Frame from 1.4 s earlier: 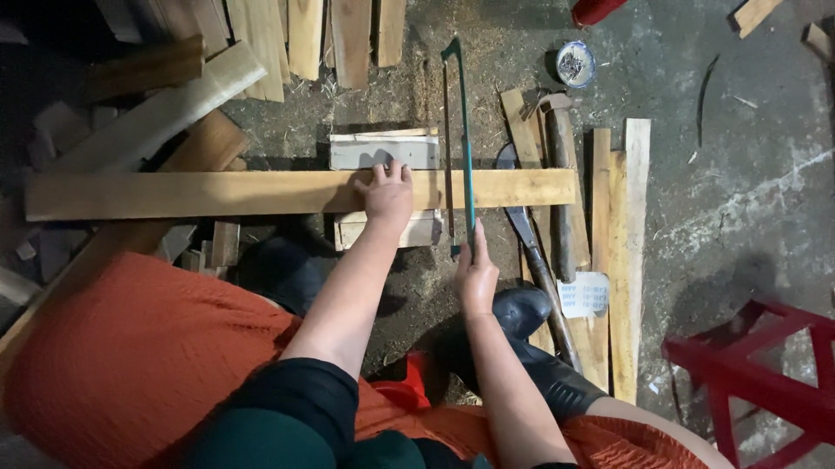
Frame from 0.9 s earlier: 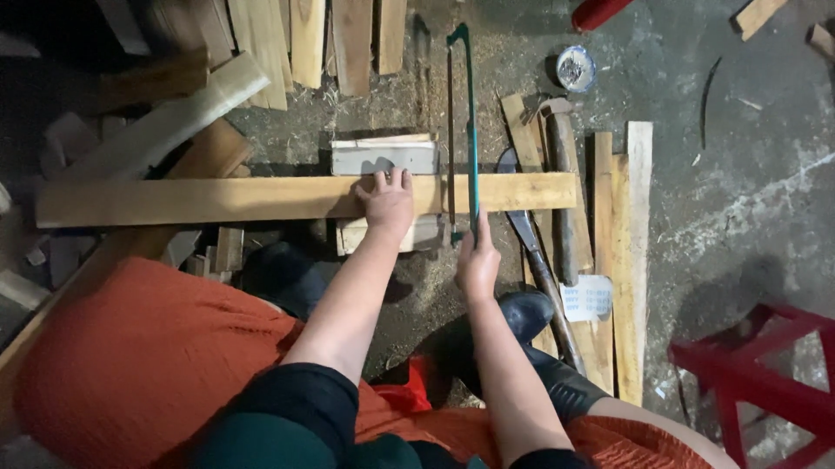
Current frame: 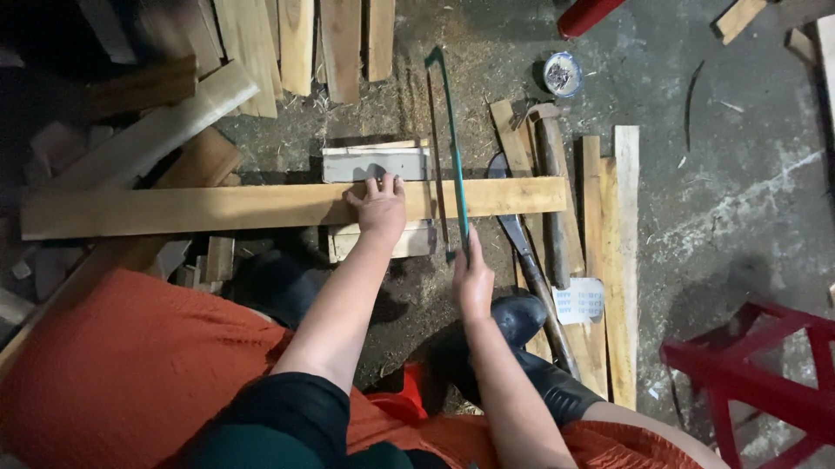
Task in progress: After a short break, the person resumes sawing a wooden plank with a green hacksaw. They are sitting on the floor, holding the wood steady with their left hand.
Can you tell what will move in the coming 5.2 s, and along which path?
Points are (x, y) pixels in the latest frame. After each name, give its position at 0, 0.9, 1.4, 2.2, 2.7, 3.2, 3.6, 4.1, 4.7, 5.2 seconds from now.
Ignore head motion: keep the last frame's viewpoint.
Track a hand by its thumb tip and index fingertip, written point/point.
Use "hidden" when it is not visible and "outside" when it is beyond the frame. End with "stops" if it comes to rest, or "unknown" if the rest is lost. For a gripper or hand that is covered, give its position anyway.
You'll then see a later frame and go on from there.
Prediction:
green hacksaw: (455, 162) (467, 170) (459, 179) (459, 180) (461, 127) (459, 170) (456, 129) (459, 143) (459, 176) (453, 139)
left hand: (390, 201)/(400, 186) (392, 201)/(400, 187) (392, 202)/(400, 186) (391, 201)/(401, 185) (391, 205)/(399, 183) (395, 202)/(402, 185) (404, 216)/(398, 184) (400, 212)/(399, 183) (397, 200)/(399, 181) (397, 206)/(398, 182)
right hand: (455, 254)/(467, 224) (470, 260)/(481, 236) (462, 265)/(473, 238) (459, 268)/(471, 243) (460, 216)/(471, 188) (459, 255)/(472, 226) (453, 216)/(464, 186) (457, 222)/(469, 197) (456, 267)/(469, 238) (453, 224)/(464, 197)

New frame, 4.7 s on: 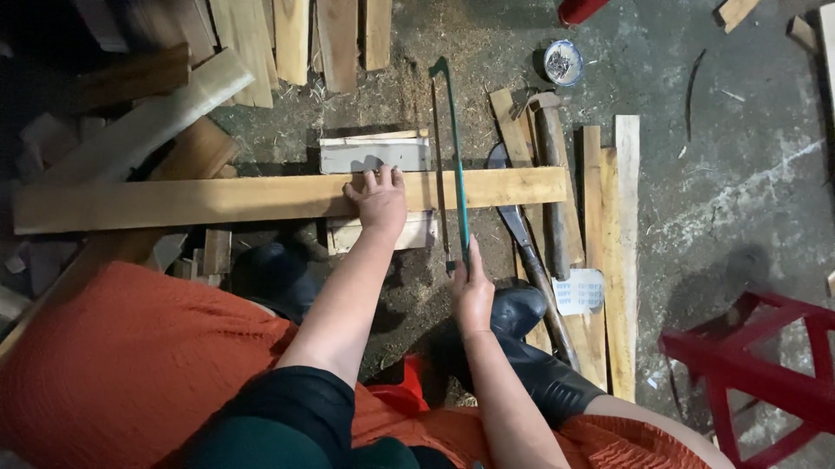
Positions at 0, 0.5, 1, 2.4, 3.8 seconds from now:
green hacksaw: (458, 172) (451, 135) (457, 162) (444, 132) (449, 169)
left hand: (395, 197)/(396, 177) (395, 203)/(396, 179) (394, 196)/(397, 176) (386, 199)/(392, 178) (378, 200)/(393, 169)
right hand: (455, 265)/(468, 235) (452, 222)/(463, 194) (459, 253)/(471, 223) (441, 219)/(450, 189) (452, 250)/(463, 221)

